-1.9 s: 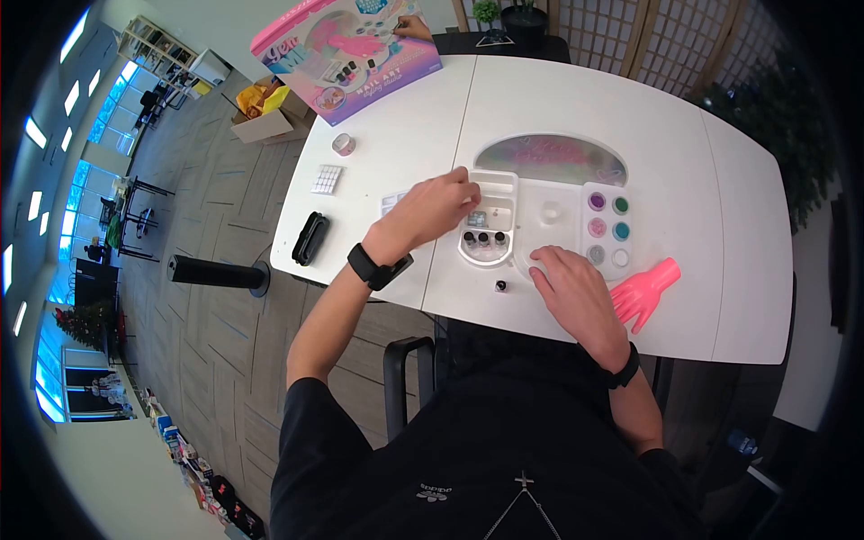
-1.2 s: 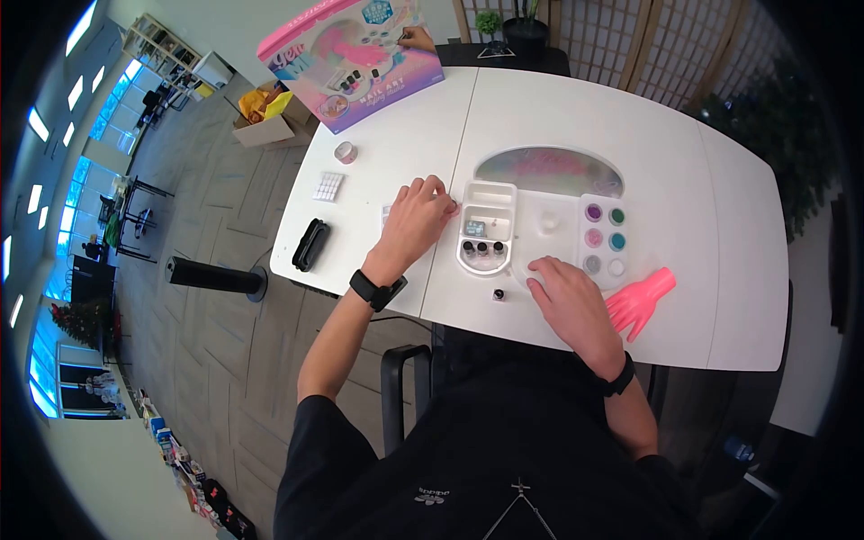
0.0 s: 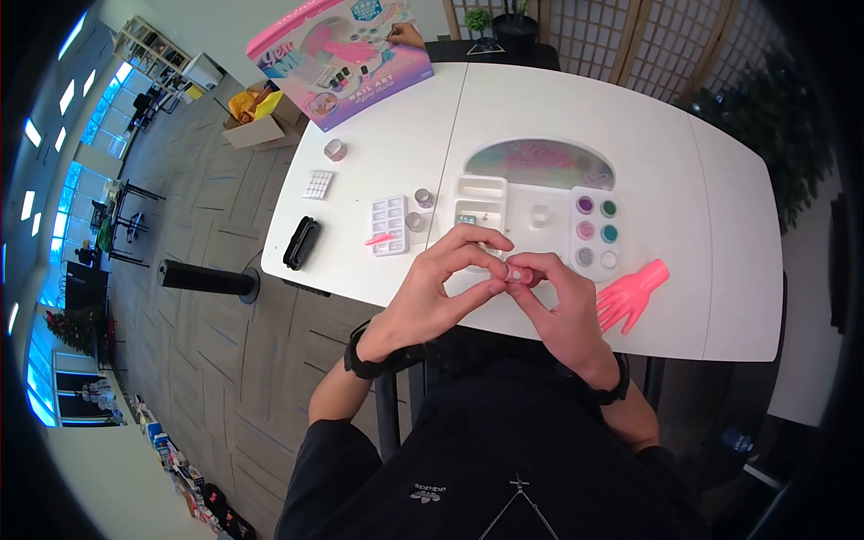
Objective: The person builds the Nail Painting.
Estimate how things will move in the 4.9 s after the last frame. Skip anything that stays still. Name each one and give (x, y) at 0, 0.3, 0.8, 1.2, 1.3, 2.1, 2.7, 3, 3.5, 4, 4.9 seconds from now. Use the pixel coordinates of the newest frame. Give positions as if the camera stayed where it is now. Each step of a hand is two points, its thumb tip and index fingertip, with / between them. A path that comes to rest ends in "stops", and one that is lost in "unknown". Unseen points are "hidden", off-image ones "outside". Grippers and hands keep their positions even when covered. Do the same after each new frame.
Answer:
left hand: (497, 292)/(501, 280) (491, 313)/(503, 284) (499, 314)/(503, 293) (502, 294)/(501, 283) (501, 287)/(499, 278) (510, 291)/(509, 280) (509, 285)/(514, 267) (511, 288)/(512, 275) (511, 295)/(514, 281) (512, 288)/(516, 276) (510, 272)/(522, 270)
right hand: (503, 289)/(508, 263) (514, 281)/(502, 272) (518, 275)/(498, 283) (527, 271)/(505, 274) (530, 271)/(515, 261) (523, 285)/(525, 266) (521, 284)/(528, 258) (522, 284)/(528, 260) (526, 285)/(519, 279) (531, 276)/(518, 284) (525, 284)/(529, 261)

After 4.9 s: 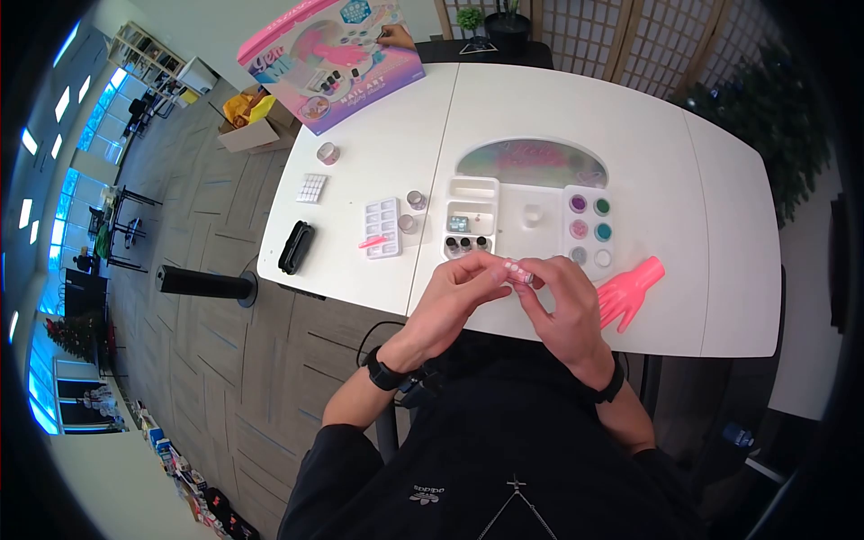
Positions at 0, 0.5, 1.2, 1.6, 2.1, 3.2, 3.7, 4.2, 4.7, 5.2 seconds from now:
small clear jar of pink beads: (518, 274) (517, 279) (511, 275) (508, 269) (512, 268) (462, 213) stops
left hand: (501, 273)/(513, 271) (506, 288)/(514, 281) (502, 278)/(501, 284) (496, 277)/(500, 274) (488, 285)/(502, 267) (458, 217)/(457, 212) (463, 215)/(454, 212) (462, 211)/(452, 201) (461, 213)/(455, 208) (457, 218)/(458, 210)
right hand: (516, 285)/(519, 263) (512, 292)/(521, 273) (519, 291)/(518, 279) (518, 282)/(519, 266) (515, 280)/(517, 263) (515, 266)/(519, 237) (511, 269)/(514, 244) (509, 276)/(511, 259) stops

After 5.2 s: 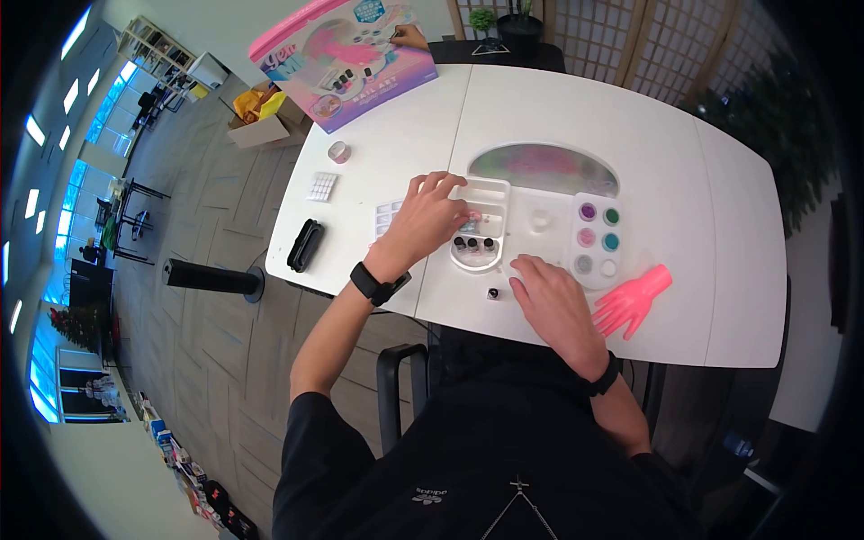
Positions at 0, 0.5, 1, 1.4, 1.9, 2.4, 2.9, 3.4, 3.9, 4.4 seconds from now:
small clear jar of white beads: (418, 225) (418, 225) (416, 226) (422, 221) (452, 249) (490, 288) (495, 295) (500, 287) (507, 289) (505, 293)
left hand: (468, 221)/(469, 213) (404, 201)/(411, 191) (404, 236)/(413, 223) (419, 234)/(414, 231) (489, 275)/(494, 279) (487, 298)/(483, 300) (482, 294)/(488, 300) (496, 300)/(495, 298) (500, 289)/(498, 301) (499, 315)/(502, 303)
right hand: (515, 283)/(519, 268) (515, 284)/(518, 268) (516, 283)/(519, 267) (516, 280)/(515, 263) (497, 296)/(496, 270) (501, 288)/(497, 275) (502, 279)/(486, 281) (519, 276)/(506, 271) (505, 300)/(510, 283) (514, 292)/(504, 303)

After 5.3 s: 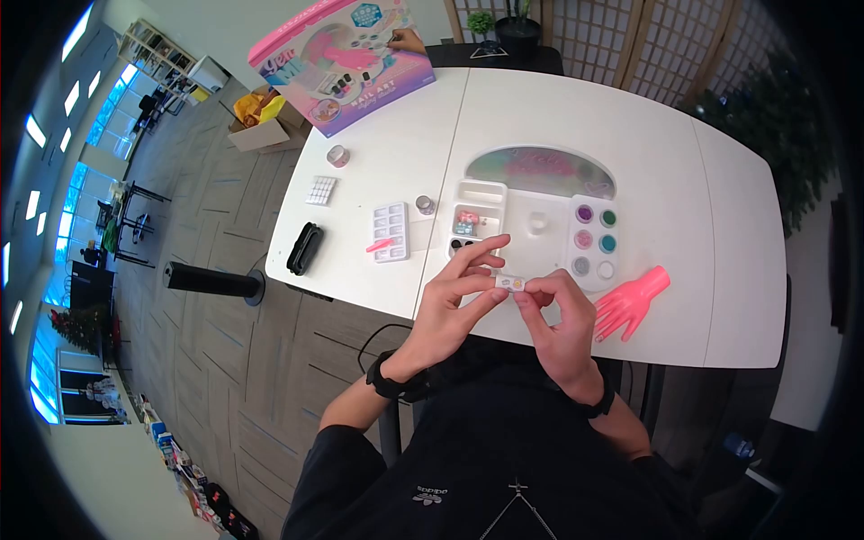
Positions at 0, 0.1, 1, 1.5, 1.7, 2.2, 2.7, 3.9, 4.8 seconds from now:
small clear jar of white beads: (509, 282) (506, 281) (502, 272) (486, 219) hidden hidden hidden (485, 228) (485, 227)
left hand: (501, 297)/(512, 291) (498, 297)/(511, 290) (494, 283)/(501, 264) (488, 226)/(486, 216) (488, 224)/(486, 218) (486, 231)/(483, 231) (483, 225)/(486, 225) (477, 222)/(486, 221) (423, 210)/(422, 204)
right hand: (513, 295)/(526, 289) (513, 292)/(525, 290) (502, 287)/(510, 279) (513, 285)/(518, 268) (515, 286)/(518, 271) (524, 277)/(523, 269) (526, 278)/(524, 268) unknown

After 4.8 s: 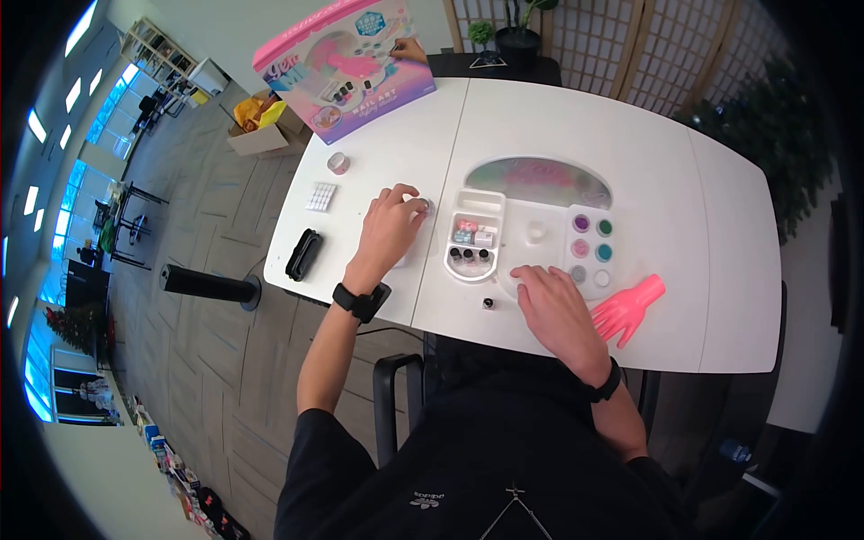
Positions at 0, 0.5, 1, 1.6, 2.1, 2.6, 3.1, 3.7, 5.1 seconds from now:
small clear jar of purple beads: (425, 207) (500, 276) (510, 288) (508, 283) (522, 287) (519, 297) (513, 279) (504, 290) (485, 227)
left hand: (422, 218)/(421, 213) (498, 290)/(487, 292) (491, 313)/(497, 301) (499, 299)/(497, 294) (512, 317)/(508, 305) (506, 327)/(505, 310) (510, 294)/(506, 287) (496, 303)/(497, 296) (481, 231)/(476, 222)
right hand: (523, 288)/(518, 277) (495, 297)/(506, 262) (509, 295)/(497, 282) (526, 302)/(537, 269) (516, 301)/(522, 274) (527, 289)/(505, 294) (523, 298)/(532, 283) (510, 303)/(518, 298) (515, 287)/(519, 271)

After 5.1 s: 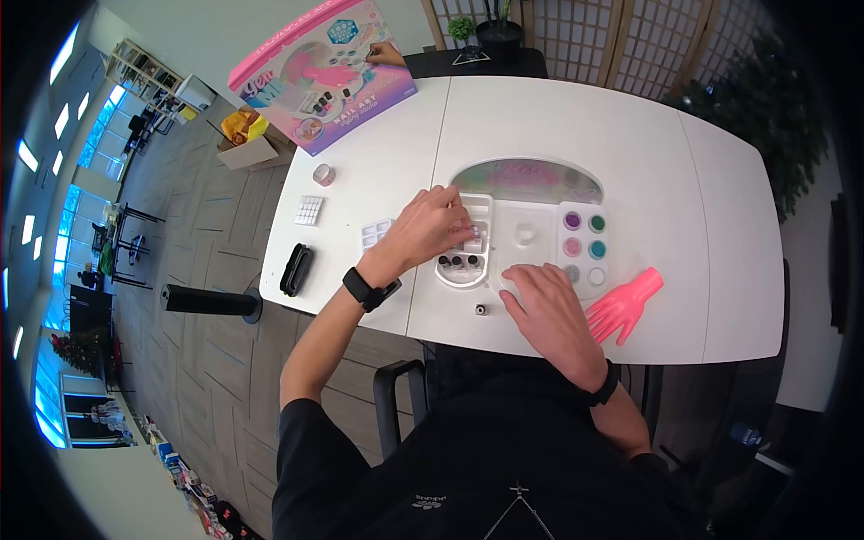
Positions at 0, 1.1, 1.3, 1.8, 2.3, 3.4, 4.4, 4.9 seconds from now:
clear plastic compartment lid: (405, 253) (405, 253) (405, 253) (403, 247) (427, 235) (456, 235) (454, 244) (452, 246)
left hand: (470, 236)/(463, 227) (466, 233)/(470, 226) (405, 220)/(409, 207) (411, 270)/(414, 226) (442, 249)/(435, 192) (442, 245)/(451, 211) (442, 263)/(442, 227) (371, 267)/(367, 259)
right hand: (506, 293)/(509, 276) (507, 296)/(511, 285) (508, 296)/(511, 286) (508, 298)/(512, 288) (509, 290)/(508, 277) (512, 274)/(489, 245) (515, 275)/(488, 250) (494, 273)/(480, 254)

